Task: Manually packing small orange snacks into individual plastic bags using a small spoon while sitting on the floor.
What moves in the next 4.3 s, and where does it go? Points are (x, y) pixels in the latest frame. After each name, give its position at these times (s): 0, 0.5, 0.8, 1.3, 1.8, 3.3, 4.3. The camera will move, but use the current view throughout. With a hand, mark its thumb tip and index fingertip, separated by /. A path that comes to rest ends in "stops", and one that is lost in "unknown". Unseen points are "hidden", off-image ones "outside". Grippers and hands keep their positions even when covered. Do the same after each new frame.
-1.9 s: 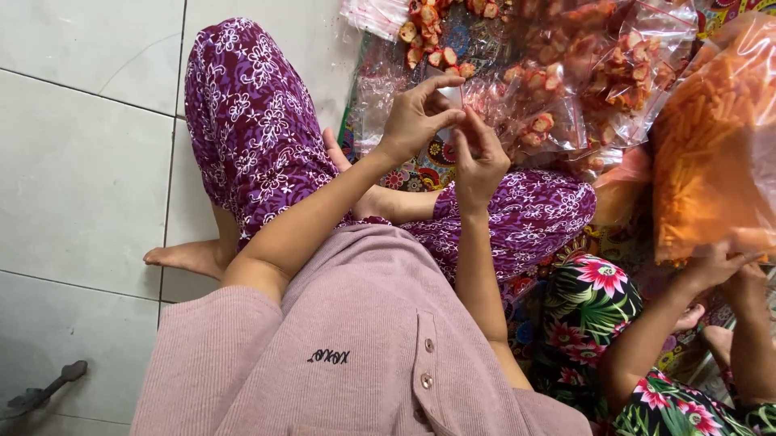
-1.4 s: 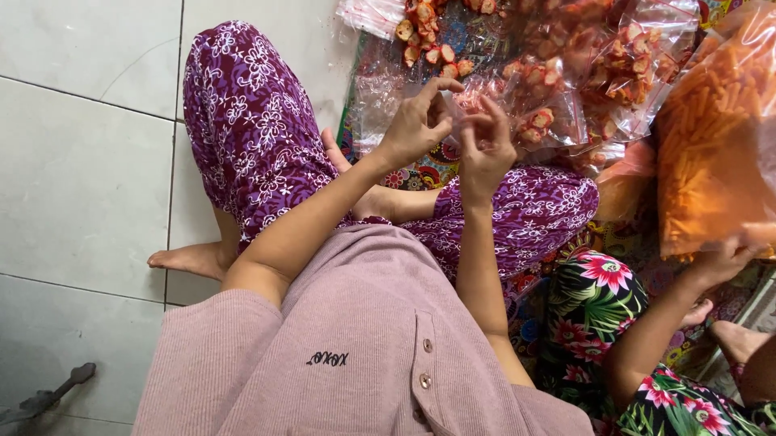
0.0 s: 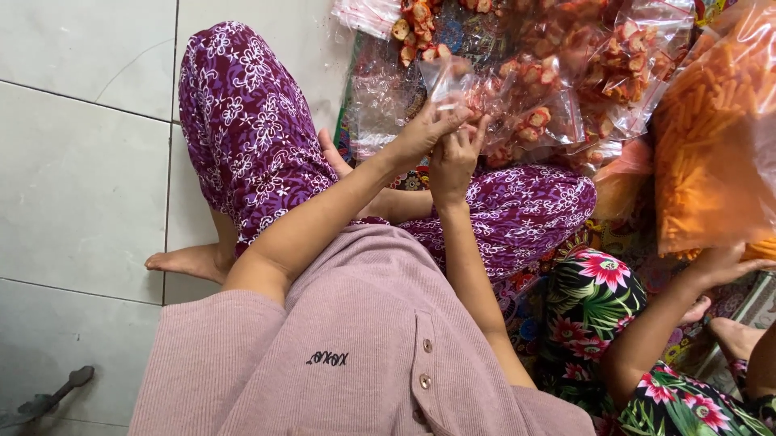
small clear zip bag: (444, 87) (436, 87) (393, 66) (360, 46) (364, 36) (363, 26) (377, 37)
small metal spoon: (436, 94) (436, 94) (436, 94) (435, 101) outside hidden (496, 33)
left hand: (473, 113)/(464, 89) (449, 101)/(430, 62) (405, 61)/(386, 36) (369, 31)/(362, 25) (378, 29)/(365, 18) (372, 17)/(375, 21) (382, 26)/(385, 20)
right hand: (436, 129)/(433, 128) (426, 130)/(427, 106) (446, 112)/(447, 99) (441, 133)/(441, 140) (525, 18)/outside outside (513, 45)/(522, 36)

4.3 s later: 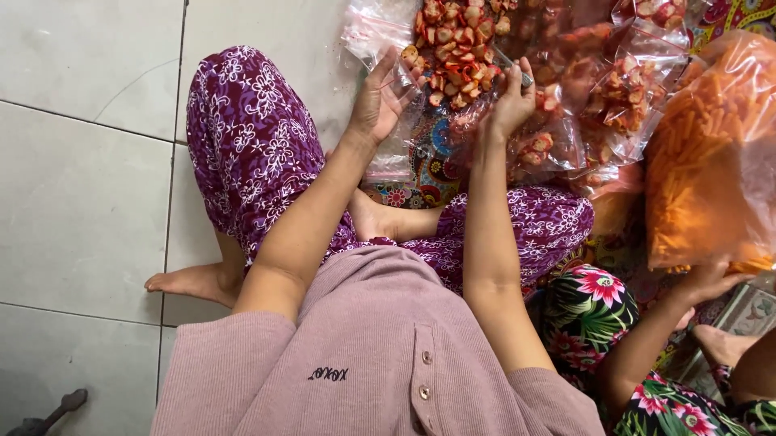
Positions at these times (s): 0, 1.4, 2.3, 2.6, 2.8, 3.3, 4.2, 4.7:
small clear zip bag: (388, 63) (435, 71) (388, 57) (389, 58) (400, 60) (430, 76) (403, 59) (393, 52)
small metal spoon: (504, 61) (488, 98) (484, 97) (476, 83) (482, 83) (505, 105) (478, 108) (471, 106)
left hand: (395, 54)/(395, 45) (431, 48)/(446, 54) (405, 47)/(360, 38) (400, 46)/(385, 38) (411, 43)/(390, 44) (436, 47)/(460, 60) (412, 42)/(424, 46) (404, 36)/(409, 41)
right hand: (517, 69)/(525, 60) (512, 122)/(510, 115) (506, 99)/(509, 86) (494, 91)/(498, 81) (511, 96)/(516, 86) (537, 115)/(544, 99) (504, 121)/(508, 103) (495, 109)/(500, 93)

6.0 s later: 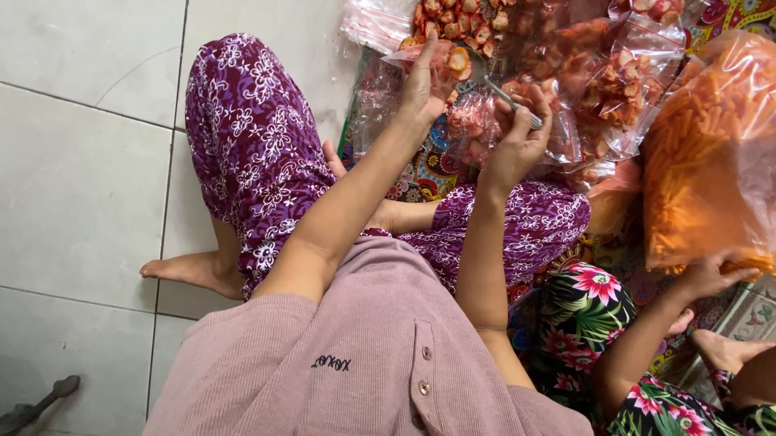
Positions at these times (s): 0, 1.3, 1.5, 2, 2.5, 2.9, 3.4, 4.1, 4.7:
small clear zip bag: (427, 63) (490, 48) (496, 63) (480, 96) (477, 101) (474, 105) (476, 107) (473, 111) (470, 110)
left hand: (435, 35)/(446, 47) (446, 58)/(420, 29) (450, 82)/(451, 18) (453, 87)/(454, 82) (484, 109)/(477, 98) (469, 88)/(475, 94) (471, 86)/(474, 89) (471, 90)/(474, 86) (472, 95)/(474, 95)
right hand: (526, 108)/(534, 90) (496, 61)/(495, 64) (494, 72)/(496, 72) (517, 81)/(514, 76) (489, 86)/(487, 88) (503, 93)/(533, 67) (505, 97)/(532, 74) (496, 106)/(496, 110) (487, 105)/(485, 110)

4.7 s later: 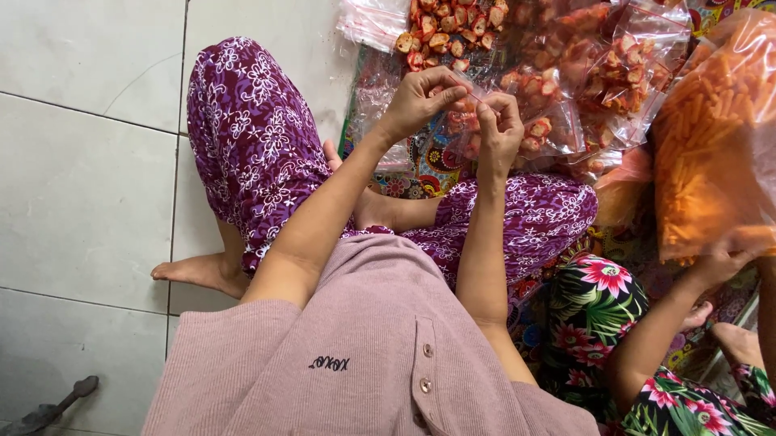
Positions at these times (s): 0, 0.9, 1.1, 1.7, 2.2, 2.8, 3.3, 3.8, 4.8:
small clear zip bag: (466, 109) (464, 112) (464, 112) (464, 116) (458, 116) (445, 110) (441, 132) (438, 135) hidden
left hand: (467, 94)/(469, 94) (469, 100)/(472, 97) (473, 105)/(474, 102) (468, 94)/(469, 98) (470, 96)/(468, 95) (453, 84)/(449, 94) (464, 107)/(458, 114) (438, 99)/(440, 110) (395, 51)/(405, 47)
right hand: (482, 103)/(481, 108) (478, 102)/(478, 107) (476, 102)/(476, 108) (474, 107)/(475, 106) (471, 100)/(463, 101) (452, 110)/(450, 120) (451, 132)/(448, 134) (451, 149)/(453, 154) outside

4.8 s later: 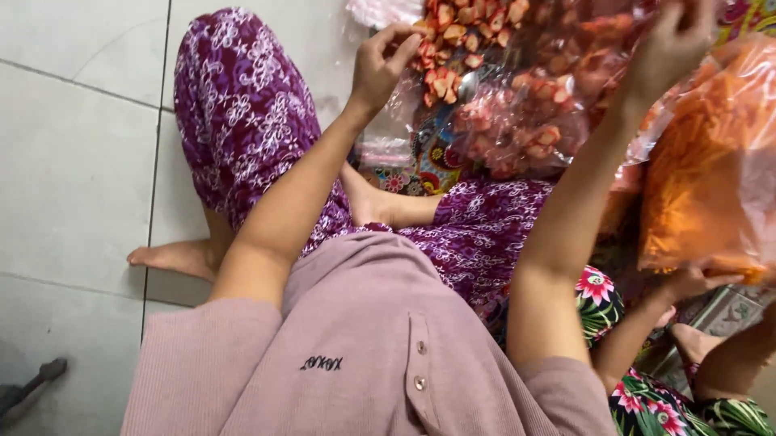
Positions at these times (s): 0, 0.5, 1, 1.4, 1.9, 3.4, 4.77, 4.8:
small metal spoon: (468, 89) (468, 89) hidden hidden hidden (457, 96) outside outside
small clear zip bag: (388, 131) (388, 133) (476, 119) (492, 92) (503, 90) (401, 47) (383, 9) (384, 12)
left hand: (416, 40)/(426, 36) (416, 34)/(426, 32) (424, 44)/(412, 65) (477, 92)/(472, 109) (468, 95)/(476, 70) (418, 40)/(389, 25) (403, 1)/outside (404, 1)/outside
right hand: (680, 4)/outside (380, 154)/(387, 150) (496, 106)/(492, 111) (473, 102)/(475, 100) (510, 99)/(511, 95) (431, 121)/(440, 145) outside outside

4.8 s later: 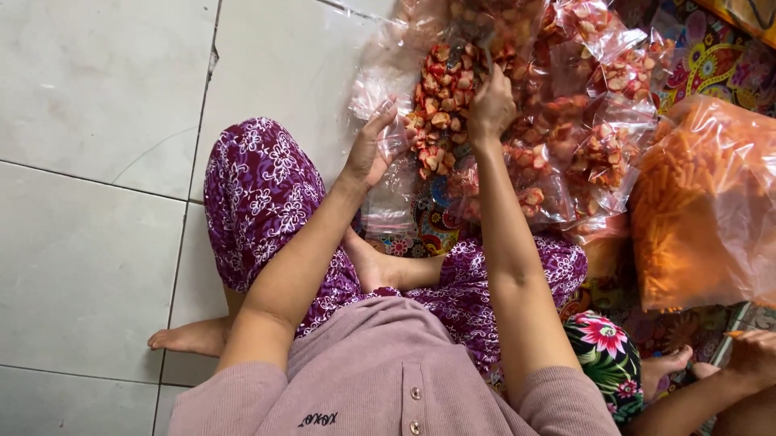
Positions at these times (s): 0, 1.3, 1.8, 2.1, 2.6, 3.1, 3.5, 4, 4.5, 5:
small metal spoon: (487, 57) (495, 134) (495, 145) (494, 157) (471, 164) (471, 157) (504, 173) (510, 159) (483, 168) (465, 158)
small clear zip bag: (381, 124) (379, 117) (381, 116) (381, 118) (382, 119) (389, 132) (423, 140) (439, 131) (422, 131) (403, 125)
left hand: (395, 112)/(394, 96) (387, 106)/(387, 96) (389, 106)/(387, 93) (389, 107)/(389, 99) (386, 106)/(386, 93) (394, 116)/(389, 106) (416, 113)/(424, 117) (426, 105)/(448, 123) (414, 107)/(434, 119) (404, 103)/(412, 104)
right hand: (492, 79)/(493, 64) (496, 164)/(501, 146) (509, 153)/(518, 144) (515, 169)/(520, 155) (494, 172)/(494, 161) (494, 171)/(490, 159) (543, 194)/(541, 177) (541, 192)/(547, 173) (497, 176)/(503, 163) (487, 173)/(485, 161)

